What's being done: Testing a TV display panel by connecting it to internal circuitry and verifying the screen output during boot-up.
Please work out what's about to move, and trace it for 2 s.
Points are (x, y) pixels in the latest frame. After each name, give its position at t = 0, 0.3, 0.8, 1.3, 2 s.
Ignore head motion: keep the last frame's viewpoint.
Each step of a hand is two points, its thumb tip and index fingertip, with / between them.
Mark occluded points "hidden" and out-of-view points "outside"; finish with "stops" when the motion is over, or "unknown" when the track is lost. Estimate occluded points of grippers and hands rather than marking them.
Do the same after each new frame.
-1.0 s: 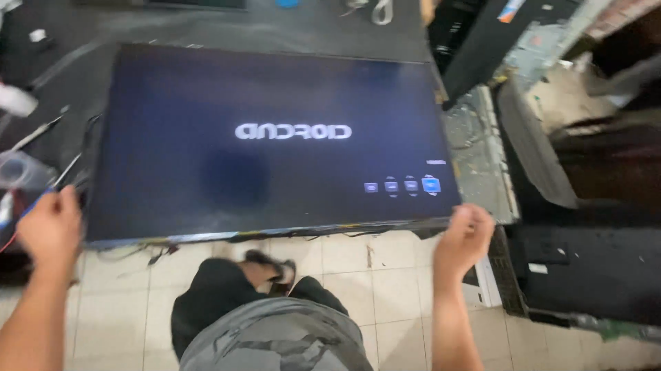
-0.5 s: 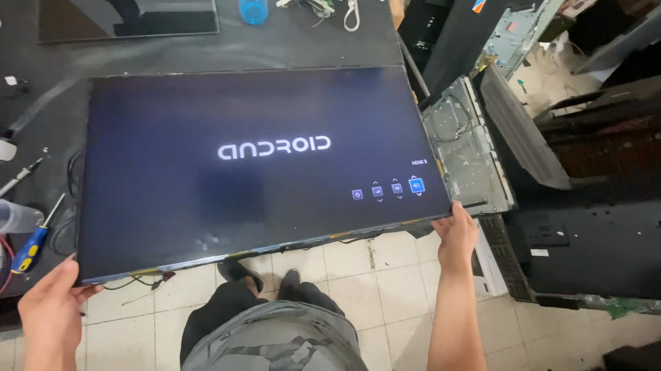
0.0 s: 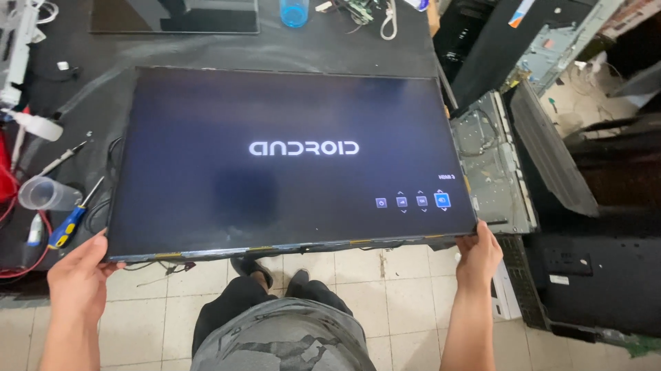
flat-screen TV display panel: (291, 160) (292, 157) (305, 162) (303, 157) (267, 145)
left hand: (104, 239)/(105, 235) (104, 239)/(108, 232) (113, 249)/(113, 242) (110, 247)/(110, 240) (122, 253)/(129, 241)
right hand: (481, 223)/(468, 221) (479, 223)/(465, 228) (456, 228)/(477, 222) unknown

